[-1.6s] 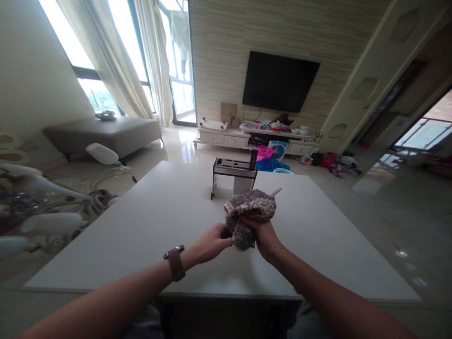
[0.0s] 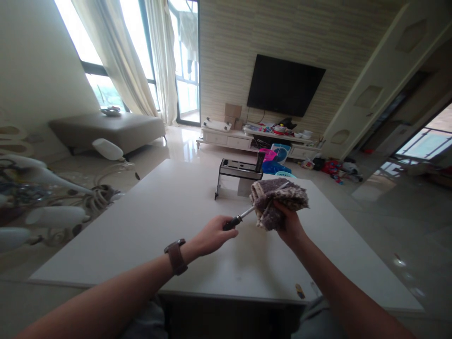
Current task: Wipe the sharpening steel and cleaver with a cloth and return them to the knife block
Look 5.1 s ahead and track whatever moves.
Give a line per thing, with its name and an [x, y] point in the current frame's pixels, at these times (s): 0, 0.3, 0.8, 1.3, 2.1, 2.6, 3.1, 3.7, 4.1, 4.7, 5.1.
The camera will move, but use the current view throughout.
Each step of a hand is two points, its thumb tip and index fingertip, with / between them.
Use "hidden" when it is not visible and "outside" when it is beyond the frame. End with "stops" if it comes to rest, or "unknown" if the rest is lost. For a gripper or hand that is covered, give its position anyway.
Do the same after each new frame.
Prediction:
purple-brown cloth: [277, 200] [256, 215] [266, 207] [287, 196] [265, 208] [289, 198] [256, 217] [285, 200] [287, 197] [257, 216] [261, 210]
black-handled sharpening steel: [246, 213] [247, 218] [250, 216] [249, 216] [250, 220] [250, 221] [246, 225] [254, 219] [251, 221] [249, 226] [249, 220]
left hand: [238, 232]/[234, 235] [239, 235]/[240, 233] [241, 238]/[238, 237] [245, 239]/[234, 238] [245, 244]/[237, 238] [243, 241]/[234, 239] [242, 251]/[239, 242] [243, 245]/[240, 240] [244, 243]/[237, 240] [246, 240]/[239, 242] [246, 240]/[242, 239]
right hand: [273, 201]/[272, 197] [251, 217]/[251, 210] [260, 211]/[262, 203] [284, 196]/[283, 192] [259, 212]/[262, 204] [283, 197]/[283, 194] [249, 222]/[252, 213] [280, 199]/[285, 195] [281, 197]/[278, 194] [251, 220]/[254, 212] [256, 212]/[260, 206]

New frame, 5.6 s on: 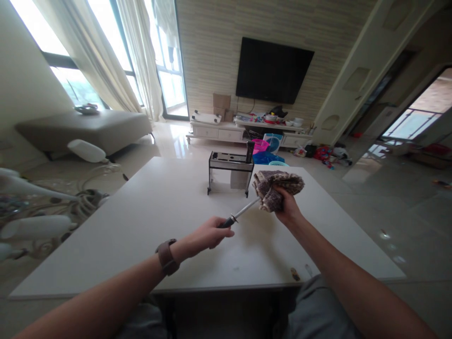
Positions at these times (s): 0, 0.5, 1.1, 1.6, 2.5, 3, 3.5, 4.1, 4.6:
purple-brown cloth: [276, 187] [245, 208] [266, 191] [269, 190] [264, 193] [279, 186] [246, 208] [270, 191] [260, 197]
left hand: [236, 234]/[227, 235] [238, 239]/[233, 238] [236, 232]/[231, 234] [234, 222]/[231, 228] [234, 219]/[231, 227] [229, 217]/[229, 229] unknown
right hand: [273, 185]/[273, 183] [238, 214]/[242, 205] [261, 192]/[266, 187] [264, 191]/[267, 186] [258, 195]/[263, 188] [273, 186]/[276, 182] [238, 212]/[242, 206] [265, 191]/[269, 186] [254, 199]/[257, 194]

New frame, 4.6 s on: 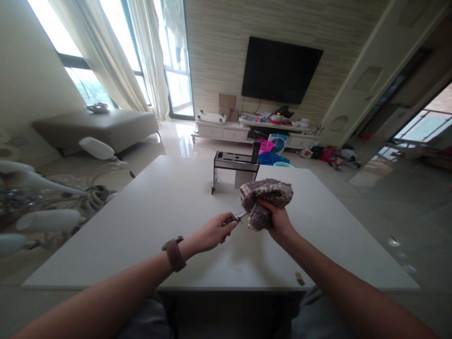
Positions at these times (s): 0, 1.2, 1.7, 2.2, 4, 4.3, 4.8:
purple-brown cloth: [265, 199] [270, 194] [255, 205] [286, 190] [283, 189] [252, 211] [270, 195]
right hand: [259, 201]/[262, 195] [265, 195]/[265, 192] [251, 206]/[254, 200] [280, 188]/[282, 184] [277, 189]/[278, 185] [245, 214]/[248, 207] [265, 195]/[269, 190]

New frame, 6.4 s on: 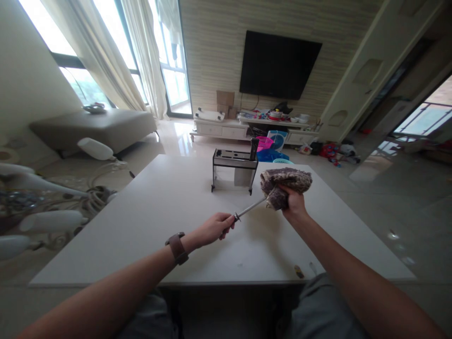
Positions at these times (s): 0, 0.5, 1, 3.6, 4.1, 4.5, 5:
purple-brown cloth: [284, 185] [287, 185] [276, 188] hidden [201, 203] [195, 202] [186, 201]
black-handled sharpening steel: [244, 211] [217, 211] [172, 211] [175, 215] stops
black-handled cleaver: [244, 171] [244, 171] [244, 171] [244, 168] [251, 128] [210, 144] [211, 193]
left hand: [237, 215]/[233, 229] [209, 216]/[202, 231] [162, 219]/[156, 231] unknown
right hand: [279, 184]/[283, 180] [281, 184]/[285, 180] [272, 187]/[273, 183] [246, 146]/[252, 141] [261, 78]/[266, 67] [241, 113]/[251, 102] [235, 215]/[238, 208]

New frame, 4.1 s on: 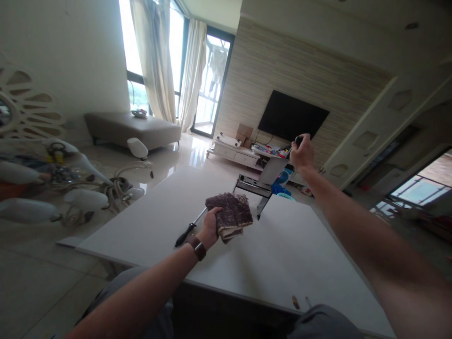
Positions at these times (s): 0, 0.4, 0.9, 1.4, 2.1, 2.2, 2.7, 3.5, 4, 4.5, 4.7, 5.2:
purple-brown cloth: [230, 214] [227, 212] [223, 210] [238, 215] [247, 214] [246, 216] [235, 206] [228, 218] [230, 210] [226, 199] [235, 208] [232, 207]
black-handled cleaver: [275, 168] [253, 175] [240, 208] [258, 208] [257, 209] [255, 210] [250, 217] [250, 240] [248, 235] [249, 223] [255, 219] [251, 221]
right hand: [292, 143]/[296, 138] [285, 166]/[291, 161] [259, 229]/[259, 225] [269, 229]/[269, 233] [261, 235]/[262, 237] [259, 237]/[258, 237] [258, 240]/[260, 241] [263, 254]/[264, 255] [261, 251]/[265, 253] [262, 244]/[264, 247] [263, 240]/[265, 243] [258, 245]/[260, 244]

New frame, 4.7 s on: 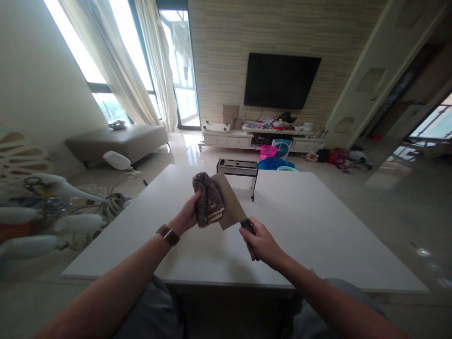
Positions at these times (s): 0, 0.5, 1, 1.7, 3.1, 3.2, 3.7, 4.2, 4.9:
purple-brown cloth: [208, 199] [206, 199] [198, 197] [209, 201] [203, 197] [200, 196] [221, 212] [195, 194] [197, 202]
black-handled cleaver: [231, 206] [226, 209] [230, 199] [226, 205] [223, 211] [222, 211] [231, 200] [218, 217] [219, 225]
left hand: [204, 188]/[214, 191] [204, 191]/[207, 189] [192, 187]/[206, 187] [208, 192]/[213, 189] [204, 191]/[209, 189] [200, 188]/[206, 187] [221, 203]/[224, 200] [196, 188]/[200, 186] [201, 196]/[199, 194]
right hand: [238, 229]/[242, 231] [232, 235]/[236, 233] [240, 228]/[243, 227] [231, 236]/[234, 233] [232, 239]/[236, 234] [233, 237]/[238, 234] [233, 233]/[235, 226] [232, 246]/[232, 239] [235, 248]/[234, 242]

